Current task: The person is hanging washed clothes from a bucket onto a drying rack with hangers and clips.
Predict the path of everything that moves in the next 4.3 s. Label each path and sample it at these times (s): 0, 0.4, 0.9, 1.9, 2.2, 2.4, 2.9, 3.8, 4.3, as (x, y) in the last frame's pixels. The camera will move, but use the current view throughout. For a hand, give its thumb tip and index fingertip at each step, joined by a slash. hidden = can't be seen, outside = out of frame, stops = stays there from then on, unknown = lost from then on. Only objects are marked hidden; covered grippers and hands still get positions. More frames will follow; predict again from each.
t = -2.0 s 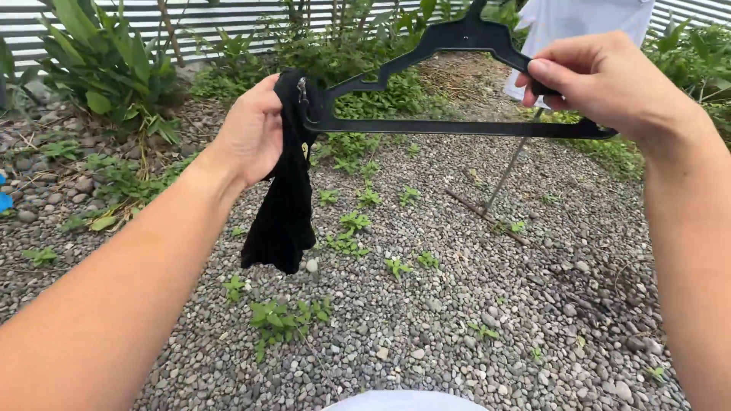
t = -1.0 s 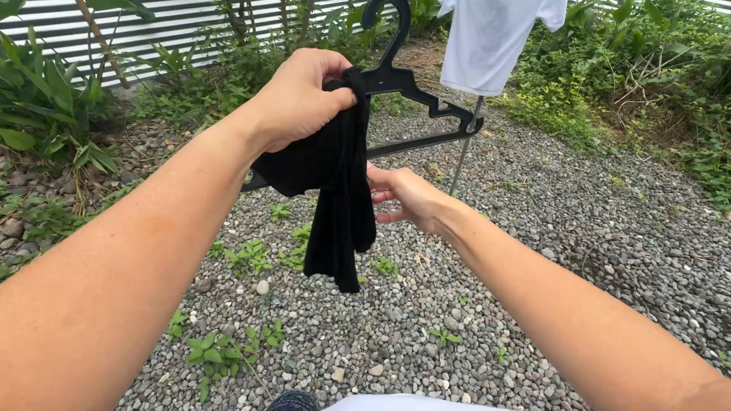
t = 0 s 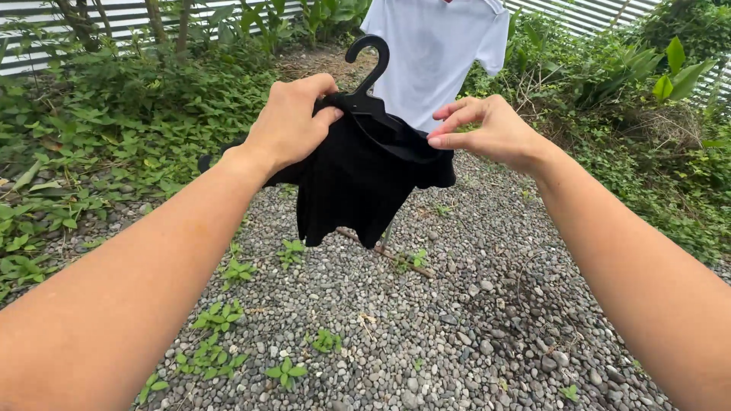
black plastic hanger: (359, 105) (450, 44) (476, 8) outside outside outside outside outside hidden
black T-shirt: (356, 177) (419, 131) (432, 90) (432, 31) (438, 36) (443, 36) (436, 37) (442, 24) hidden
left hand: (338, 113)/(333, 99) (404, 74)/(399, 59) (382, 44)/(384, 31) outside outside outside outside (373, 8)/outside (307, 219)/(257, 272)
right hand: (443, 137)/(442, 132) (434, 59)/(435, 51) (466, 11)/(464, 9) outside outside outside (487, 8)/(484, 9) outside (349, 162)/(340, 167)

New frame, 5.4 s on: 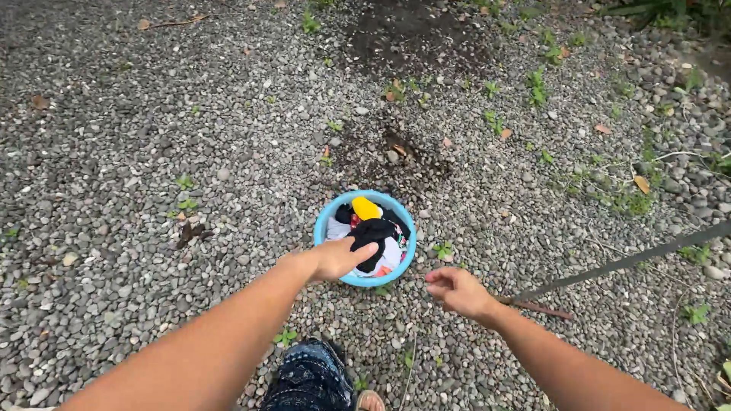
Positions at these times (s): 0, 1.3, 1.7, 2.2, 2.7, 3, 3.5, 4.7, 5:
yellow shorts: (365, 208) (365, 208) (365, 208) (365, 208) (385, 204) (380, 195) (392, 141) (498, 136) (523, 171)
pale blue shorts: hidden (373, 185) (373, 185) (373, 185) (384, 170) (391, 159) (405, 138) (486, 181) (505, 234)
white mesh garment: (389, 253) (372, 251) (376, 241) (365, 190) (374, 229) (378, 215) (374, 162) hidden hidden
black garment with white trim: (370, 237) (350, 228) (350, 231) (357, 207) (365, 180) (365, 180) hidden hidden hidden
left hand: (374, 248)/(352, 247) (355, 244)/(355, 240) (341, 241)/(336, 243) (364, 184)/(370, 193) (373, 214)/(376, 221) (374, 204)/(377, 215) (375, 139)/(383, 162) (461, 119)/(477, 166) (528, 186)/(514, 221)
right hand: (428, 290)/(425, 284) (372, 257)/(383, 255) (378, 244)/(380, 245) (368, 193)/(371, 189) (390, 206)/(403, 198) (383, 196)/(388, 192) (408, 151)/(407, 142) (574, 117)/(565, 115) (580, 133)/(569, 138)

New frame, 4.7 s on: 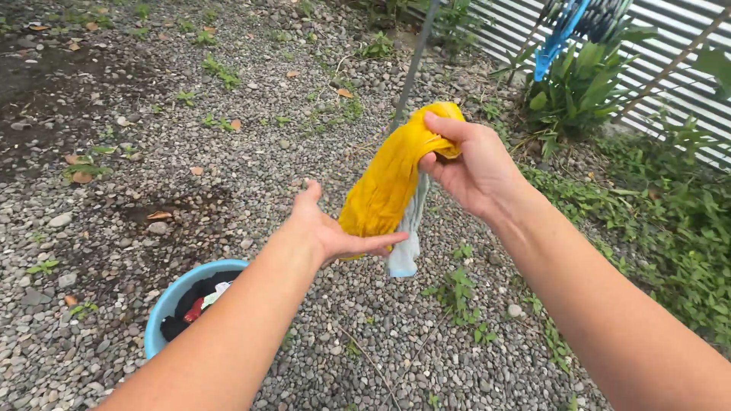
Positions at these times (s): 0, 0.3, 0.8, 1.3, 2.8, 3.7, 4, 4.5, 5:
yellow shorts: (388, 183) (427, 192) (488, 195) (462, 182) (468, 176) (422, 177) (486, 157) (433, 167) (416, 211)
pale blue shorts: (408, 228) (465, 258) (520, 233) hidden (484, 190) (476, 163) (479, 195) (498, 194) (444, 212)
left hand: (311, 182)/(363, 209) (428, 194)/(440, 230) (466, 171)/(481, 197) (457, 144)/(470, 155) (459, 170)/(468, 166) (454, 146)/(471, 161) (456, 151)/(471, 169) (444, 165)/(467, 176) (460, 157)/(472, 196)
right hand: (436, 116)/(420, 117) (464, 131)/(451, 139) (545, 190)/(508, 178) (505, 126)/(477, 156) (477, 134)/(451, 172) (520, 152)/(525, 133) (567, 158)/(564, 163) (531, 181)/(525, 171) (458, 197)/(462, 171)

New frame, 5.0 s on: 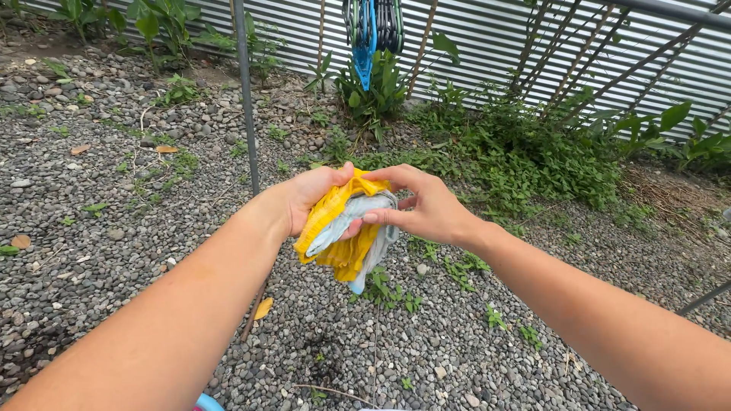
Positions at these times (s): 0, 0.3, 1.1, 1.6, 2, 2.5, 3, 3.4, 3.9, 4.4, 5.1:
blue clip hanger: (364, 49) (364, 49) (364, 49) (364, 49) (364, 49) (419, 54) (418, 66) (429, 67) (427, 102) (375, 179) (355, 48)
yellow shorts: (343, 234) (366, 225) (377, 171) (447, 254) (359, 200) (359, 191) (364, 188) (354, 184) (334, 191) (314, 191) (258, 202)
pale blue shorts: (365, 223) (397, 230) (341, 222) (320, 213) (319, 191) (332, 186) (336, 187) (325, 185) (304, 191) (291, 198) (231, 216)
left hand: (354, 166)/(379, 195) (363, 172)/(374, 194) (345, 133)/(358, 140) (345, 129)/(363, 134) (364, 126)/(367, 133) (363, 125)/(361, 134) (360, 121)/(358, 129) (350, 116)/(353, 127) (334, 126)/(334, 137) (297, 129)/(297, 137) (255, 144)/(255, 156)
right hand: (374, 206)/(365, 180) (385, 182)/(382, 185) (399, 119)/(397, 133) (451, 179)/(452, 186) (374, 103)/(373, 114) outside (422, 21)/(424, 17) (427, 8)/(423, 4) (442, 46)/(437, 33) (383, 146)/(378, 127) outside/(367, 1)

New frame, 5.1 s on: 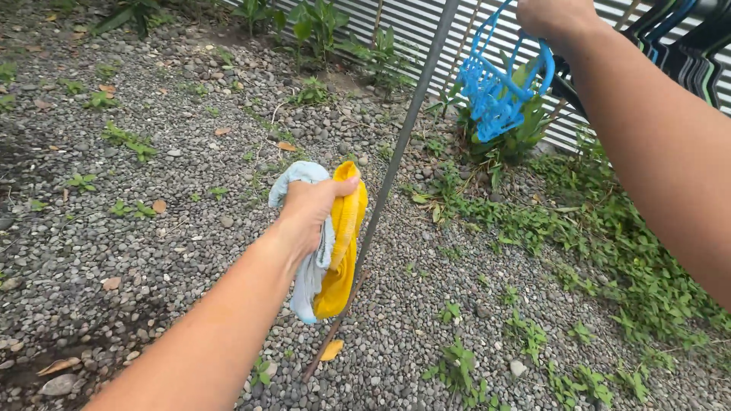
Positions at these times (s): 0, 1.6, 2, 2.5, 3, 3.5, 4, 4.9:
blue clip hanger: (500, 82) hidden outside outside stops
yellow shorts: (343, 242) outside outside outside outside outside outside outside
pale blue shorts: (311, 251) outside outside outside outside outside outside outside
left hand: (357, 179)/(353, 188) outside outside outside outside outside outside outside

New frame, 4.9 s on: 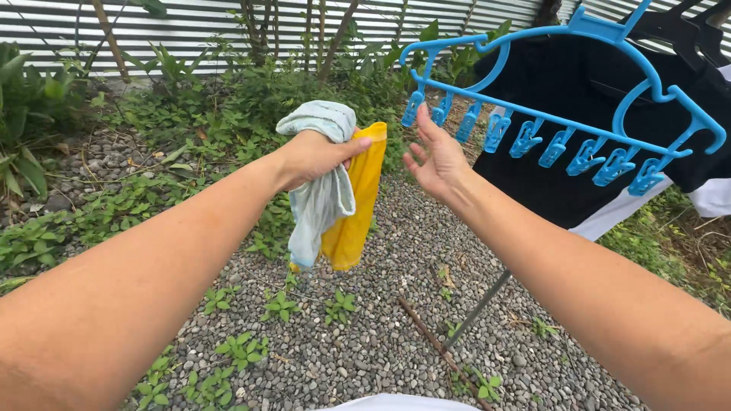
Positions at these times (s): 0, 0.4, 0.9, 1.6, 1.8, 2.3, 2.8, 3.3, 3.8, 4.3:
blue clip hanger: (548, 118) (534, 108) (535, 113) (541, 113) (546, 115) (551, 122) (574, 137) stops
yellow shorts: (356, 200) (350, 206) (342, 192) (370, 197) (371, 196) (376, 206) (425, 213) stops
pale blue shorts: (318, 192) (317, 188) (309, 173) (336, 174) (336, 175) (337, 183) (349, 193) (384, 196) (327, 263) (358, 260)
left hand: (369, 143)/(364, 149) (366, 149)/(364, 139) (360, 136)/(360, 135) (387, 132)/(386, 136) (388, 129)/(387, 135) (382, 130)/(383, 137) (379, 104)/(370, 128) (316, 148)/(319, 150) (274, 187)/(267, 200) (291, 171)/(288, 174)
right hand: (418, 112)/(410, 122) (414, 82)/(411, 91) (412, 81)/(404, 81) (418, 100)/(403, 91) (421, 106)/(405, 98) (416, 131)/(403, 119) (384, 193)/(461, 171) (450, 135)/(449, 136) (396, 225)/(399, 214) (431, 250)/(433, 238)

